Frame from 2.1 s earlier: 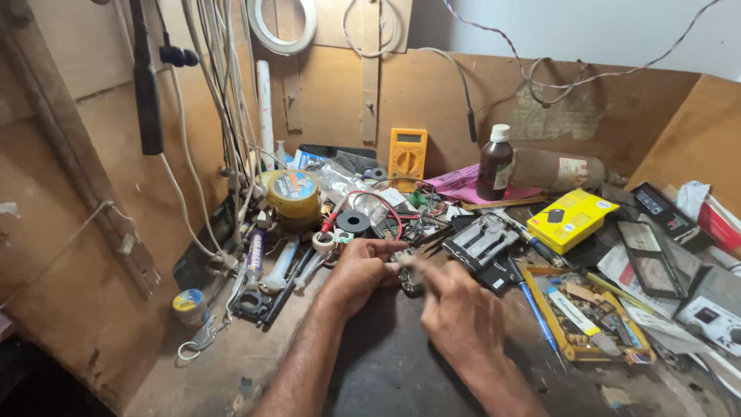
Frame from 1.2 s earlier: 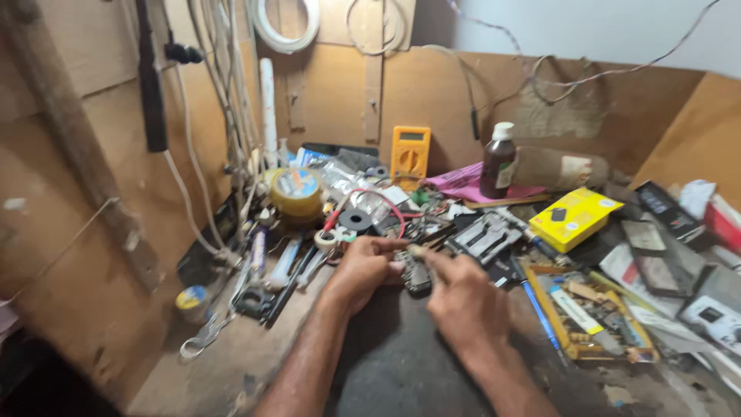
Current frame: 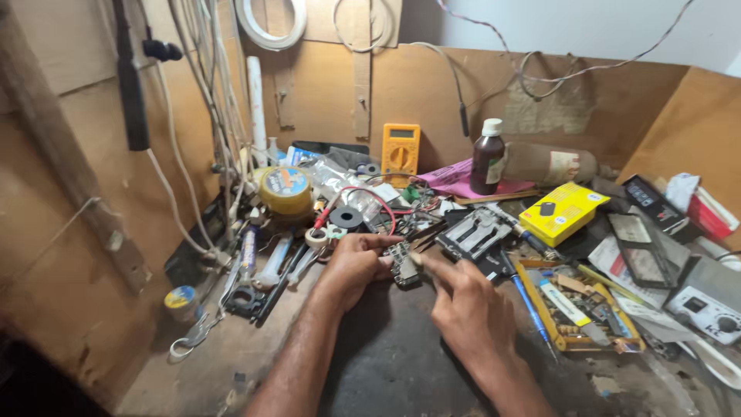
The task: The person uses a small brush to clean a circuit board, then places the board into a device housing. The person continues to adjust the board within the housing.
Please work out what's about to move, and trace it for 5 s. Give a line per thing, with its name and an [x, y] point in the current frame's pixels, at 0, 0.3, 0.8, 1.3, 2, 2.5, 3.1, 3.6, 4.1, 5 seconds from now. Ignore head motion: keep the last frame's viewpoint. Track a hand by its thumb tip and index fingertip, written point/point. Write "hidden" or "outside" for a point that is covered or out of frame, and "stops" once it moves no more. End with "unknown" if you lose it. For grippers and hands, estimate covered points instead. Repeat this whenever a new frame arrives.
toothbrush: [426, 265] [434, 280] [438, 282] [424, 276] [422, 270] [418, 280] [429, 271] [407, 258] [408, 260] [439, 248]
left hand: [389, 259]/[402, 240] [390, 261]/[405, 240] [396, 258]/[408, 241] [390, 257]/[402, 239] [385, 257]/[397, 236] [386, 257]/[398, 237] [401, 269]/[406, 240] [400, 270]/[405, 241] [399, 271]/[409, 243] [395, 275]/[407, 246]
right hand: [438, 284]/[421, 258] [447, 297]/[430, 267] [449, 294]/[436, 273] [441, 295]/[424, 266] [436, 294]/[417, 264] [430, 295]/[410, 267] [438, 286]/[429, 260] [422, 277]/[402, 254] [420, 274]/[400, 249] [444, 266]/[439, 245]

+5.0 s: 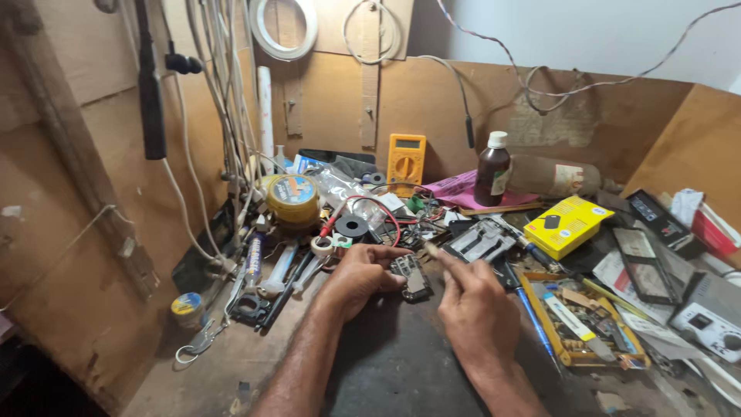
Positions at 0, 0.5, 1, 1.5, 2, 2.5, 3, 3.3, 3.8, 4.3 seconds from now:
small phone circuit board: [411, 278] [408, 237] [404, 291] [405, 287] [401, 282] [402, 279] stops
toothbrush: [442, 258] [448, 259] [445, 260] [439, 262] [444, 270] [445, 270] [427, 279] [433, 279] stops
left hand: [398, 284]/[410, 255] [395, 251]/[398, 225] [415, 313]/[394, 250] [416, 303]/[383, 234] [385, 309]/[402, 299] [408, 295]/[380, 239] [400, 291]/[378, 242] [396, 291]/[378, 244] [406, 290]/[377, 243] [398, 290]/[384, 250]
right hand: [448, 277]/[442, 255] [449, 266]/[448, 248] [448, 267]/[448, 252] [443, 270]/[441, 250] [447, 279]/[445, 262] [442, 277]/[441, 252] [441, 295]/[423, 270] [439, 296]/[427, 272] [437, 299]/[422, 273] [447, 302]/[427, 273]

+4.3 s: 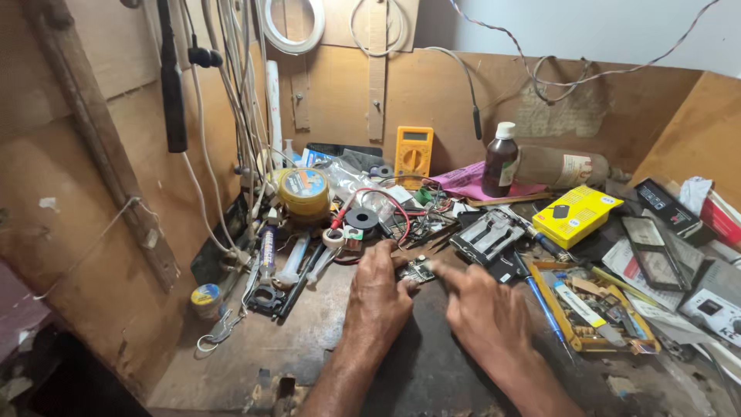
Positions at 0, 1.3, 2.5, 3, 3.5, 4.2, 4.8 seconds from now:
small phone circuit board: [416, 272] [417, 271] [424, 278] [428, 285] [426, 282] [513, 251] [509, 255]
toothbrush: [441, 272] [470, 279] [470, 275] [472, 283] [475, 293] [479, 308] [479, 308]
left hand: [407, 281]/[392, 242] [406, 283]/[401, 239] [410, 281]/[395, 236] [414, 284]/[405, 238] [415, 281]/[405, 240] [441, 249]/[434, 221] [481, 256]/[457, 215]
right hand: [456, 292]/[435, 265] [475, 292]/[471, 273] [452, 264]/[452, 250] [446, 270]/[447, 270] [438, 285]/[440, 258] [517, 261]/[531, 251] [514, 264]/[528, 252]

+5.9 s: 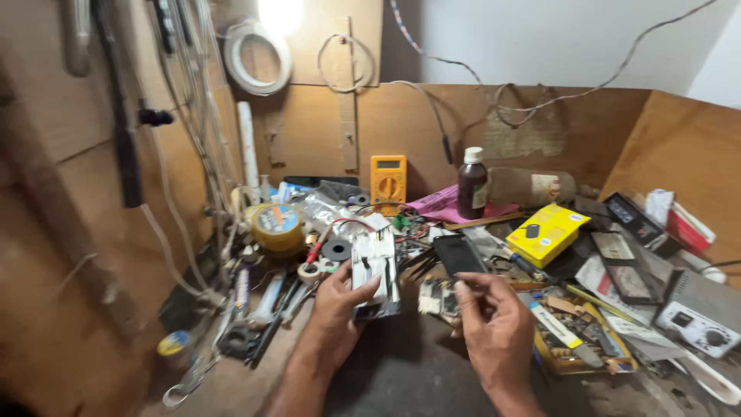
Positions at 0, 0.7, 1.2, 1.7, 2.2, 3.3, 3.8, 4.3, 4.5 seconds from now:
small phone circuit board: [441, 298] [423, 324] [423, 324] [424, 323] [436, 323] [449, 294] [438, 295] stops
toothbrush: hidden [466, 326] [492, 269] [508, 288] stops
silver and black phone housing: [375, 273] [369, 274] [384, 278] [383, 278] [389, 277] [396, 285] [391, 289] [396, 294] [395, 297]
left hand: [379, 281]/[374, 256] [369, 280]/[364, 253] [382, 282]/[377, 254] [378, 283]/[381, 253] [384, 281]/[383, 254] [380, 280]/[375, 256] [379, 279]/[372, 256] [382, 285]/[384, 269] [383, 289]/[382, 265]
right hand: [460, 288]/[460, 280] [462, 334]/[466, 311] [508, 275]/[505, 260] [427, 332]/[436, 296] [423, 333]/[434, 300] [449, 283]/[451, 275] [428, 309]/[437, 276] [443, 305]/[440, 284] [438, 312]/[439, 283]

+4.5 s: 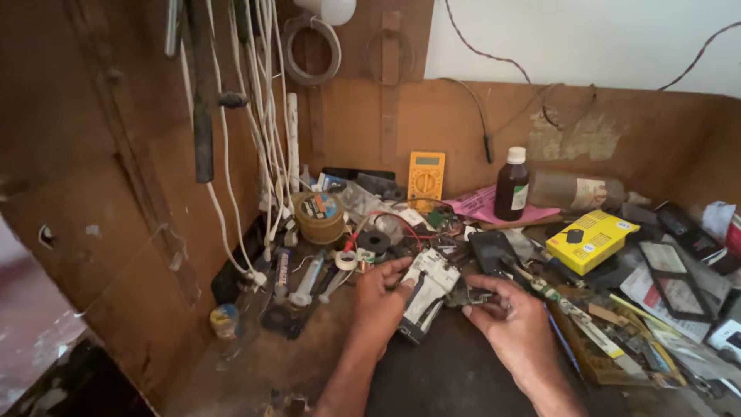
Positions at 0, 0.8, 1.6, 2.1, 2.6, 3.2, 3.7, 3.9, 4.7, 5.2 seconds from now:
small phone circuit board: [469, 294] [485, 288] [474, 291] [474, 294] [467, 277] [445, 266] stops
left hand: [412, 283]/[412, 261] [415, 283]/[417, 259] [417, 282]/[418, 259] [418, 285]/[421, 263] [419, 289]/[424, 269] [417, 279]/[424, 254] [420, 278]/[426, 252] [415, 283]/[428, 271] stops
right hand: [468, 311]/[470, 283] [484, 293]/[492, 289] [473, 311]/[477, 273] [485, 297]/[482, 277] [473, 294]/[479, 264] [464, 272]/[463, 251] [459, 269]/[456, 249] [462, 264]/[459, 245] [458, 270]/[456, 255] [456, 270]/[454, 255]

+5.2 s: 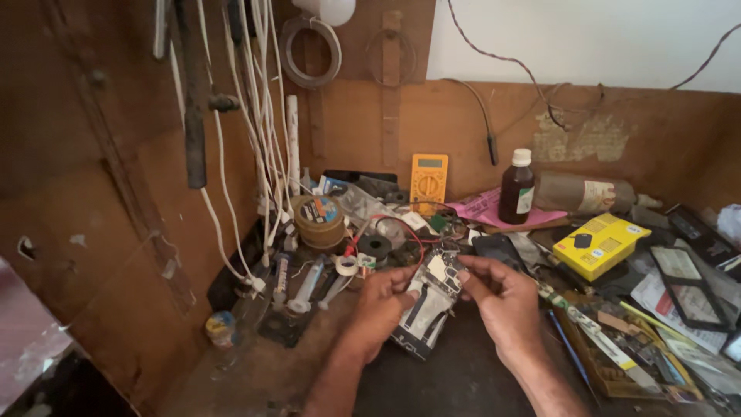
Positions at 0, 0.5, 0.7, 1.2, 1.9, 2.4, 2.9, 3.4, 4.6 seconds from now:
small phone circuit board: [445, 270] [441, 274] [440, 274] [442, 275] [469, 260] [485, 266] [474, 272] [468, 277] [457, 285]
left hand: [418, 296]/[430, 271] [418, 296]/[432, 272] [418, 297]/[430, 274] [417, 299]/[430, 273] [416, 296]/[429, 271] [410, 291]/[419, 267] [412, 287]/[418, 259] stops
right hand: [460, 275]/[459, 259] [459, 278]/[456, 261] [458, 279]/[454, 262] [459, 278]/[457, 263] [492, 272]/[491, 258] [507, 272]/[503, 262] [499, 275]/[496, 265] [494, 281]/[486, 273] [456, 300]/[460, 278]

